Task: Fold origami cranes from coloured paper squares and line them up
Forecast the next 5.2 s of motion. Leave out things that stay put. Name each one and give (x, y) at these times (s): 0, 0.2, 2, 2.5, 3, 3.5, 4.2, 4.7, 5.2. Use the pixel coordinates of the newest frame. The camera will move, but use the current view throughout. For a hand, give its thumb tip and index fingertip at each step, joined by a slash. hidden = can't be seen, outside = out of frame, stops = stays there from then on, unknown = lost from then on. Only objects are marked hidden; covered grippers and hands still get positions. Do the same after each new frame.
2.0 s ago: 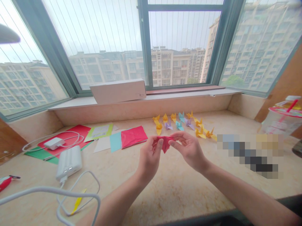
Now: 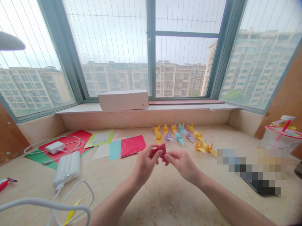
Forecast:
partly folded red origami paper: (160, 151) (161, 152) (160, 165) (159, 165) (160, 164) (163, 154) (161, 153) (161, 156) (163, 154)
right hand: (164, 156)/(160, 160) (164, 154)/(161, 160) (161, 167)/(158, 174) (160, 166)/(159, 177) (161, 164)/(159, 178) (167, 154)/(163, 168) (166, 159)/(162, 148) (166, 161)/(165, 158) (169, 154)/(165, 150)

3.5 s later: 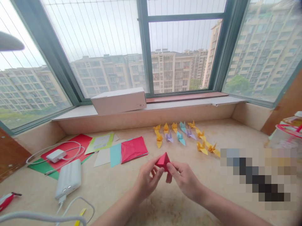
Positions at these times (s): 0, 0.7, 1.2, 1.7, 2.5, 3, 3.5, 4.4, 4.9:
partly folded red origami paper: (163, 162) (161, 162) (161, 164) (163, 161) (162, 163) (163, 162) (163, 163) (166, 167) (168, 169)
left hand: (163, 169)/(163, 157) (159, 159)/(164, 163) (162, 165)/(164, 165) (159, 159)/(156, 155) (157, 159)/(160, 158) (158, 159)/(160, 157) (164, 164)/(162, 158) (165, 165)/(163, 158) (166, 166)/(164, 164)
right hand: (167, 164)/(164, 177) (167, 167)/(162, 156) (167, 170)/(165, 166) (170, 161)/(166, 157) (170, 169)/(163, 167) (171, 165)/(169, 166) (170, 163)/(170, 165) (170, 164)/(168, 154) (171, 162)/(170, 157)

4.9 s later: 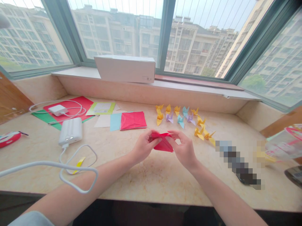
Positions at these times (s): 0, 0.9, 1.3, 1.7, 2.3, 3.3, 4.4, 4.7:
partly folded red origami paper: (163, 142) (164, 144) (163, 146) (165, 148) (165, 150) (168, 139) (165, 136) (163, 133)
left hand: (162, 139)/(160, 137) (162, 141)/(165, 138) (161, 141)/(164, 140) (162, 141)/(164, 142) (163, 140)/(164, 142) (166, 142)/(167, 137) (162, 137)/(159, 126) (158, 134)/(158, 134)
right hand: (168, 137)/(167, 132) (170, 138)/(167, 137) (167, 141)/(164, 139) (166, 139)/(165, 138) (166, 141)/(165, 141) (173, 133)/(172, 126) (173, 132)/(172, 133) (169, 136)/(165, 134)

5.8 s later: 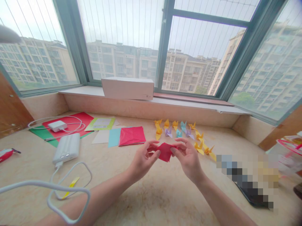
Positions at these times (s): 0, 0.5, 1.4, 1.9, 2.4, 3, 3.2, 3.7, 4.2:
partly folded red origami paper: (165, 152) (162, 155) (161, 156) (164, 161) (164, 154) (163, 156) (163, 158) stops
left hand: (161, 151)/(159, 146) (160, 150)/(161, 153) (159, 149)/(159, 154) (164, 154)/(165, 160) (163, 151)/(160, 144) (159, 150)/(159, 151) (160, 150)/(158, 152) (164, 157)/(164, 153) (164, 155)/(164, 158)
right hand: (172, 149)/(174, 142) (169, 150)/(168, 147) (169, 151)/(169, 151) (166, 154)/(165, 151) (167, 153)/(167, 145) (168, 155)/(166, 147) (168, 155)/(166, 150) (169, 153)/(168, 151) (167, 154)/(165, 152)

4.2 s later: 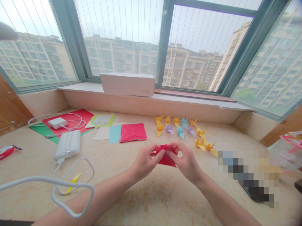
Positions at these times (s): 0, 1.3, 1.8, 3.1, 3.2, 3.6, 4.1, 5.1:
left hand: (165, 151)/(165, 155) (162, 153)/(163, 149) (165, 148)/(163, 144) (158, 148)/(162, 145) (157, 148)/(161, 145) (157, 144)/(160, 141) (155, 146)/(157, 145) (162, 151)/(164, 143)

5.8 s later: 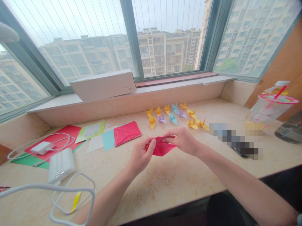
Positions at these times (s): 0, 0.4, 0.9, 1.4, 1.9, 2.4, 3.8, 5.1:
partly folded red origami paper: (162, 146) (162, 143) (163, 141) (157, 141) (158, 142) (158, 143) (157, 131) (154, 132)
left hand: (157, 141)/(160, 141) (154, 138)/(156, 139) (154, 139)/(155, 136) (157, 140)/(159, 138) (159, 141)/(160, 139) (161, 145)/(163, 144) (157, 142)/(144, 127) (151, 135)/(153, 133)
right hand: (163, 140)/(160, 141) (164, 137)/(161, 137) (165, 135)/(163, 137) (169, 134)/(161, 127) (164, 143)/(166, 144) (165, 143)/(166, 143) (165, 134)/(167, 138) (165, 131)/(168, 128)

